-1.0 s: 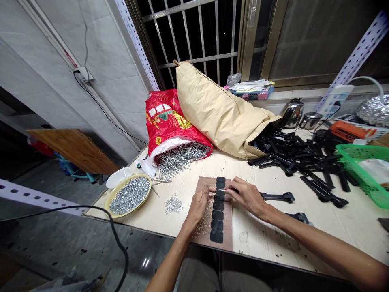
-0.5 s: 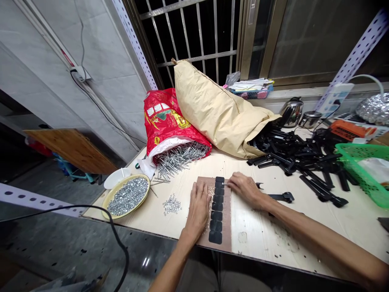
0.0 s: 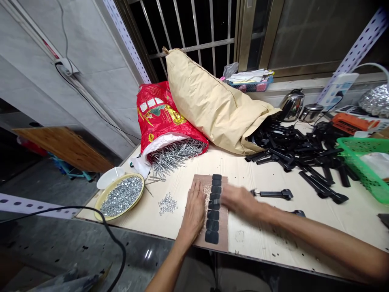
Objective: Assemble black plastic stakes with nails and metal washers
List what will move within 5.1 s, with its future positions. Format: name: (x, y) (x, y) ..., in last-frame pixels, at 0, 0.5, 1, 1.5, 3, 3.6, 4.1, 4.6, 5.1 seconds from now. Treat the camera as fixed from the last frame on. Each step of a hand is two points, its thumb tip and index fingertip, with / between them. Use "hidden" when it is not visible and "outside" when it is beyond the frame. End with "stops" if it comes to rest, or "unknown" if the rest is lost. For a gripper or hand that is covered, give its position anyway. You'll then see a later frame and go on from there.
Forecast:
black plastic stake with nail: (237, 197) (236, 209) (243, 208) (297, 203) (300, 193) stops
bunch of black plastic stakes: hidden hidden hidden hidden (234, 177) (228, 171) (236, 174) (233, 174) (228, 175)
left hand: (205, 197)/(204, 183) (205, 196)/(204, 183) (205, 196)/(205, 183) (204, 194)/(204, 181) (242, 168)/(245, 173) (241, 168)/(239, 166) (247, 175)/(243, 167) (245, 171)/(241, 167) (243, 172)/(239, 173)
right hand: (224, 190)/(224, 193) (221, 206)/(223, 210) (222, 210)/(225, 213) (264, 191)/(267, 194) (253, 173)/(247, 172) (247, 163)/(246, 163) (277, 150)/(271, 145) (252, 171)/(248, 170) (276, 158)/(277, 155)

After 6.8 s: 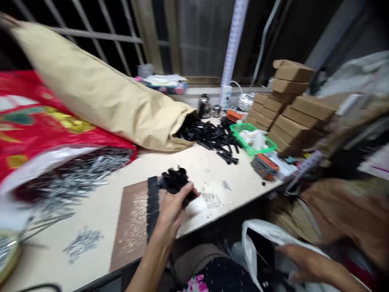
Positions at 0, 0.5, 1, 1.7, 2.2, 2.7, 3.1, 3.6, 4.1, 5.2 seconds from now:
bunch of black plastic stakes: (177, 183) (98, 238) (51, 248) (41, 246) (26, 249) (65, 221) (63, 219) (59, 218) (81, 207) (56, 214)
left hand: (194, 183)/(188, 180) (122, 225)/(125, 225) (79, 231)/(77, 230) (71, 232)/(74, 228) (60, 230)/(61, 225) (87, 213)/(85, 208) (85, 210)/(80, 207) (84, 208)/(80, 209) (97, 204)/(92, 200) (78, 206)/(72, 205)
right hand: (288, 271)/(271, 251) (137, 195)/(139, 199) (111, 180)/(110, 182) (80, 190)/(83, 191) (102, 192)/(84, 189) (47, 192)/(45, 182) (82, 177)/(91, 179) (116, 176)/(117, 179) (46, 184)/(44, 176) (68, 178)/(65, 177)

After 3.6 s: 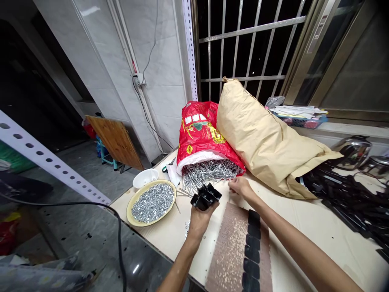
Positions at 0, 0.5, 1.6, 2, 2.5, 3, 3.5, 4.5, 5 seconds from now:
bunch of black plastic stakes: (205, 197) (215, 197) (205, 193) (194, 189) (205, 186) (216, 187) (207, 184) (225, 188) (225, 188)
left hand: (220, 202)/(214, 198) (225, 204)/(220, 196) (217, 197)/(211, 191) (210, 195)/(205, 189) (217, 191)/(213, 187) (228, 195)/(225, 190) (221, 191)/(217, 192) (229, 198)/(226, 187) (229, 196)/(226, 185)
right hand: (231, 182)/(230, 185) (221, 177)/(222, 170) (222, 174)/(219, 172) (215, 181)/(213, 183) (219, 169)/(214, 163) (220, 182)/(209, 176) (229, 179)/(230, 180) (227, 181)/(225, 179) (224, 182)/(224, 182)

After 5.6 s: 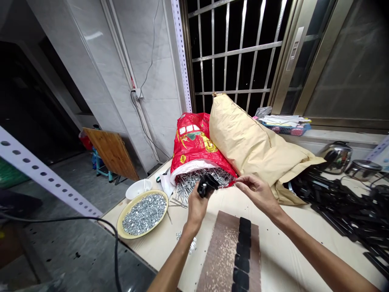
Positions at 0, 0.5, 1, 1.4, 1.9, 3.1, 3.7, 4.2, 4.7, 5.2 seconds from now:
bunch of black plastic stakes: (207, 185) (205, 182) (237, 200) (244, 203) (241, 198) stops
black plastic stake with nail: hidden hidden hidden hidden (271, 263) (240, 256) (243, 253) (249, 256) (300, 256) outside
left hand: (212, 191)/(209, 187) (214, 188)/(211, 187) (239, 207)/(239, 195) (248, 207)/(254, 188) (256, 260)/(274, 244) (178, 238)/(180, 239) (206, 234)/(208, 236) (215, 231)/(214, 230) (235, 263)/(241, 259) (255, 272)/(257, 280)
right hand: (238, 184)/(237, 183) (244, 192)/(243, 193) (261, 201)/(259, 201) (270, 202)/(266, 204) (261, 226)/(251, 217) (229, 253)/(223, 243) (221, 244)/(213, 236) (227, 242)/(220, 238) (277, 239)/(271, 232) (303, 281)/(291, 264)

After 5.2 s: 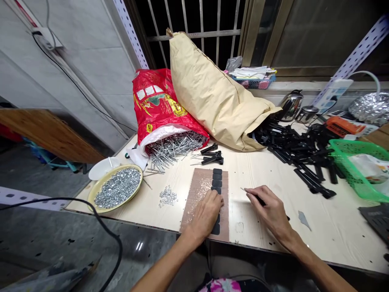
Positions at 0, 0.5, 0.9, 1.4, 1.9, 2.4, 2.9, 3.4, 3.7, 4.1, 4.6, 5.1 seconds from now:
black plastic stake with nail: (265, 203) (240, 206) (242, 206) (245, 205) (244, 205) (243, 204) (248, 201) (248, 208) (252, 212) (255, 213) (252, 213) (255, 211)
left hand: (221, 202)/(223, 206) (216, 191)/(216, 194) (219, 193)/(216, 194) (220, 194)/(218, 195) (220, 193)/(218, 196) (217, 193)/(215, 194) (209, 191)/(203, 179) (209, 192)/(202, 178) (206, 191)/(196, 176) (207, 194)/(202, 181) (225, 199)/(226, 203) (227, 201)/(227, 203)
right hand: (251, 197)/(245, 190) (227, 201)/(219, 196) (228, 200)/(222, 197) (229, 200)/(226, 198) (227, 199)/(223, 198) (225, 199)/(220, 197) (233, 195)/(227, 192) (234, 203)/(228, 201) (238, 206)/(231, 203) (239, 206)/(234, 204) (235, 207)/(230, 203) (235, 205)/(230, 205)

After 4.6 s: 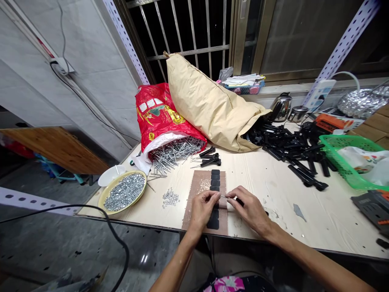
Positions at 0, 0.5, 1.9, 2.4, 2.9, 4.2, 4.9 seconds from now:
black plastic stake with nail: (246, 204) (249, 203) (245, 179) (239, 172) (238, 171) (236, 179) (238, 183)
left hand: (220, 193)/(222, 198) (222, 196)/(223, 198) (211, 187)/(211, 181) (212, 204)/(212, 188) (212, 205)/(214, 189) (210, 207)/(216, 203) (210, 206)/(215, 203)
right hand: (230, 200)/(226, 197) (230, 199)/(226, 199) (233, 176)/(233, 177) (229, 169)/(230, 171) (229, 175)/(230, 177) (227, 181)/(228, 185) (228, 184)/(229, 187)

